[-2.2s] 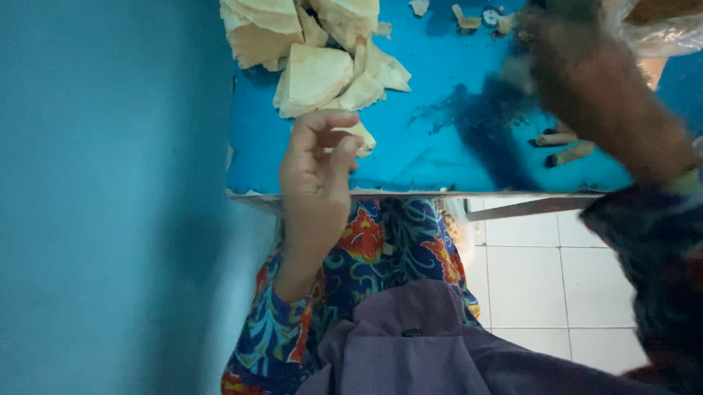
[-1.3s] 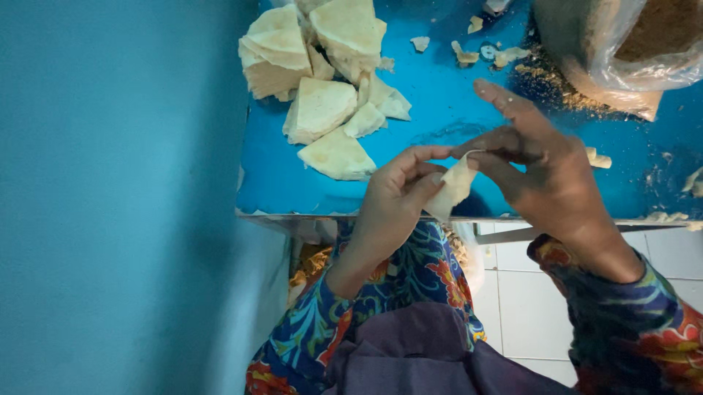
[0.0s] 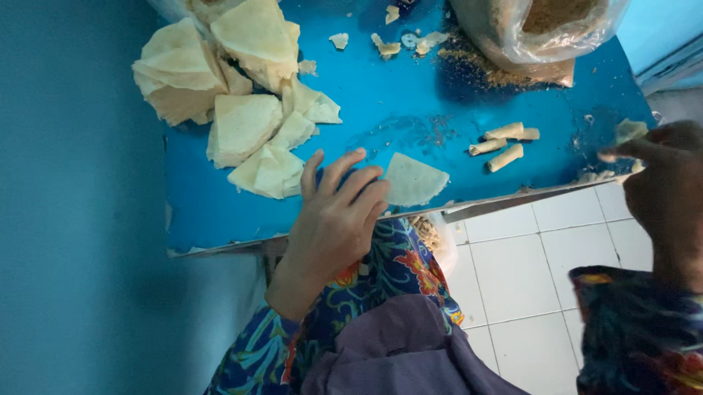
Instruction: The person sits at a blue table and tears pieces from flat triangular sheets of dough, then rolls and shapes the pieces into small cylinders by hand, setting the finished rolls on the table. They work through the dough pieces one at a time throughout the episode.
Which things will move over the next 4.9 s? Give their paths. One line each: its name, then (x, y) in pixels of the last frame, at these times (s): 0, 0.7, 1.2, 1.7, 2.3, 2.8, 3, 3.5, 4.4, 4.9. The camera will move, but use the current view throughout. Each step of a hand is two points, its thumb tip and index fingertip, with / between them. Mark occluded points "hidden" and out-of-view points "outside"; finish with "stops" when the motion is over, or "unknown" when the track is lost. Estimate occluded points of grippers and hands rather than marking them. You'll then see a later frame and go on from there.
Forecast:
left hand: (384, 206)/(385, 192) (386, 214)/(385, 199) (383, 198)/(370, 190) (388, 193)/(381, 185) (387, 203)/(380, 190) (387, 196)/(383, 192) (391, 196)/(387, 197) (393, 201)/(389, 204) (414, 211)/(418, 199) (408, 187)/(411, 182)
right hand: (640, 158)/(622, 153) (429, 168)/(400, 142) (433, 174)/(401, 151) (597, 10)/outside (502, 26)/outside (535, 2)/outside (493, 88)/(508, 43) (439, 194)/(426, 172) (450, 193)/(439, 147) (429, 185)/(410, 127)

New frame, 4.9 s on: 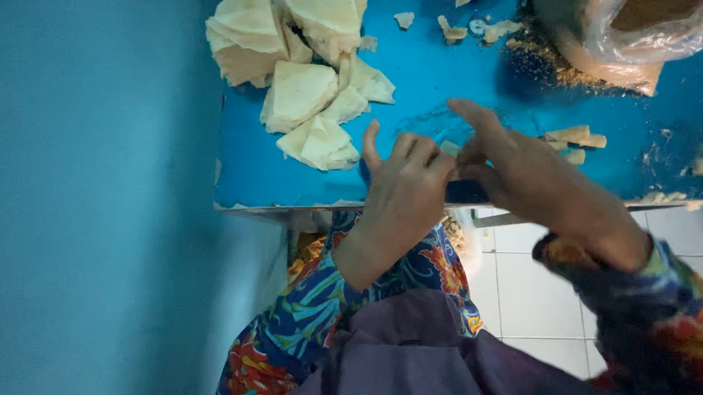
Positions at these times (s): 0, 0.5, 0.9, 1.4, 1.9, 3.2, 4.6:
thin triangular dough wrapper (second roll): (325, 144) (325, 144) (325, 144) (325, 144) hidden (454, 167) (472, 164)
left hand: (443, 172)/(447, 167) (444, 166)/(446, 160) (440, 167)/(443, 164) (439, 203)/(436, 187) (362, 157)/(356, 125) (423, 148)/(430, 133) (454, 161)/(454, 146)
right hand: (466, 173)/(456, 109) (473, 162)/(463, 114) (470, 166)/(461, 114) (480, 190)/(468, 149) (468, 158)/(466, 105) (477, 159)/(502, 95) (506, 156)/(520, 100)

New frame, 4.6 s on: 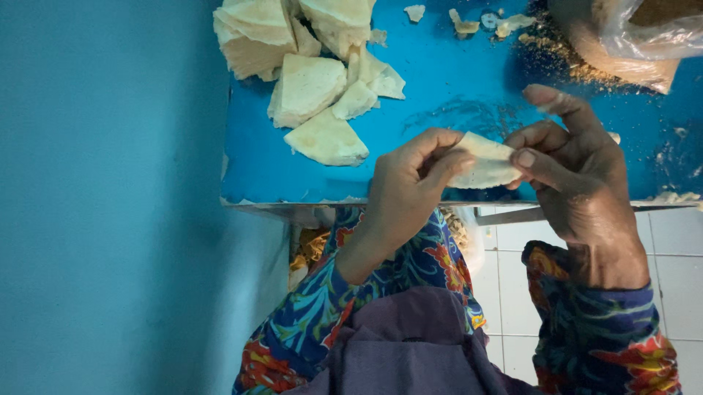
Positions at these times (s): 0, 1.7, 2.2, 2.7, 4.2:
thin triangular dough wrapper (second roll): (483, 161) (460, 147) (460, 147) (460, 147) (460, 141)
left hand: (466, 157)/(466, 142) (435, 172)/(430, 152) (435, 160)/(435, 143) (428, 163)/(438, 149) (443, 188)/(458, 155)
right hand: (519, 153)/(534, 96) (588, 126)/(559, 78) outside (585, 1)/outside (494, 168)/(492, 116)

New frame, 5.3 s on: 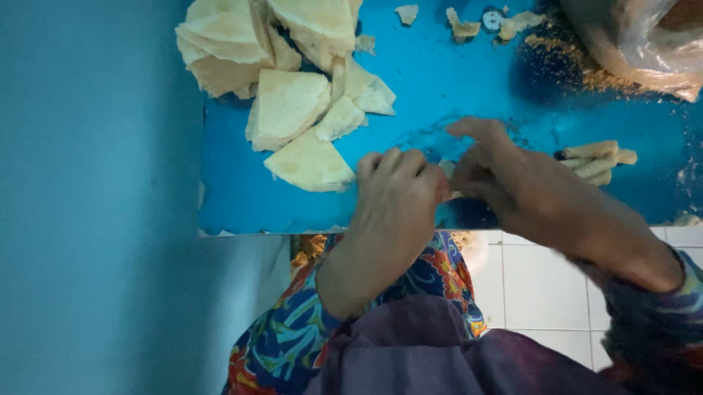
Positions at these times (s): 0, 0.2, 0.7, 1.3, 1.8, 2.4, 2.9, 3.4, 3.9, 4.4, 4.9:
thin triangular dough wrapper (second roll): (449, 180) (450, 181) (449, 182) (445, 173) (471, 170) (566, 155) stops
small stack of triangular dough sheets: (310, 165) (310, 165) (310, 165) (310, 165) (311, 157) (319, 163) (319, 164) (481, 207) (461, 170) (472, 161) (455, 162)
left hand: (436, 190)/(439, 188) (433, 190)/(439, 170) (438, 204)/(437, 194) (397, 192)/(383, 160) (338, 171)/(328, 164) (315, 180)/(297, 161) (315, 183)/(297, 163) (412, 196)/(407, 166) (384, 159)/(446, 109) (433, 150)/(467, 118) (420, 158)/(447, 129)
right hand: (467, 188)/(452, 129) (478, 189)/(457, 135) (491, 202)/(470, 158) (510, 198)/(469, 141) (477, 180)/(490, 127) (425, 200)/(424, 143) (362, 215)/(353, 149) (482, 210)/(453, 137) (480, 181)/(493, 100) (488, 152)/(546, 45) (469, 176)/(512, 112)

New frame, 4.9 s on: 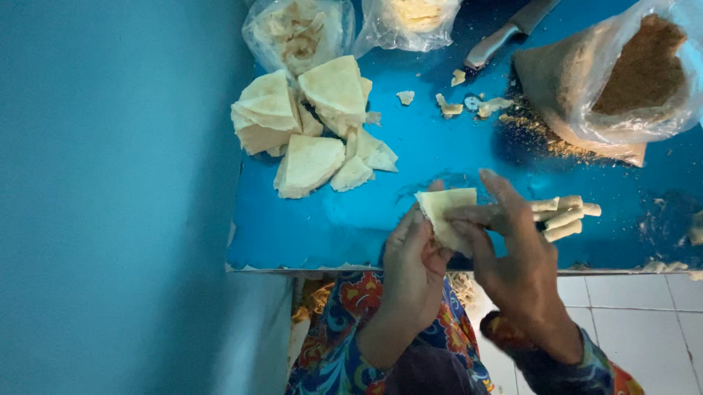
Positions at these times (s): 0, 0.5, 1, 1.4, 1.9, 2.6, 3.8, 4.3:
small stack of triangular dough sheets: (448, 215) (447, 214) (448, 220) (410, 209) (354, 206) stops
thin triangular dough wrapper (third roll): hidden hidden (460, 234) (499, 212) (472, 233) (463, 230) (453, 243) (456, 245)
left hand: (418, 210)/(441, 187) (425, 217)/(433, 185) (445, 226)/(435, 190) (399, 218)/(378, 177) (490, 263)/(463, 215) (447, 252)/(452, 242) (420, 269)/(435, 257) (421, 265)/(436, 252)
right hand: (460, 226)/(490, 174) (465, 239)/(485, 182) (481, 223)/(489, 178) (531, 196)/(546, 166) (489, 232)/(502, 172) (515, 235)/(487, 189) (490, 236)/(473, 220) (577, 118)/(559, 97)

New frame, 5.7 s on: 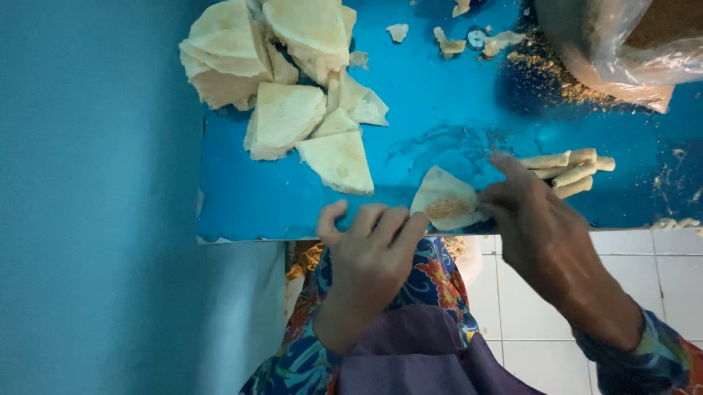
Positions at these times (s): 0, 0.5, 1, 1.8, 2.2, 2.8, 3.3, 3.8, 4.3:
thin triangular dough wrapper (third roll): (446, 201) (452, 200) (449, 197) (442, 197) (440, 197) (438, 192) (438, 188) (444, 198) (442, 202)
left hand: (416, 221)/(421, 218) (436, 242)/(440, 212) (437, 247)/(445, 216) (434, 242)/(444, 215) (429, 239)/(433, 215) (429, 208)/(433, 204) (435, 224)/(437, 206) (436, 196)/(431, 197) (431, 211)/(434, 193)
right hand: (486, 207)/(495, 156) (485, 214)/(479, 158) (479, 214)/(481, 149) (485, 230)/(454, 164) (478, 242)/(463, 169) (477, 239)/(443, 174) (479, 217)/(455, 154) (454, 202)/(443, 122) (468, 214)/(449, 154)

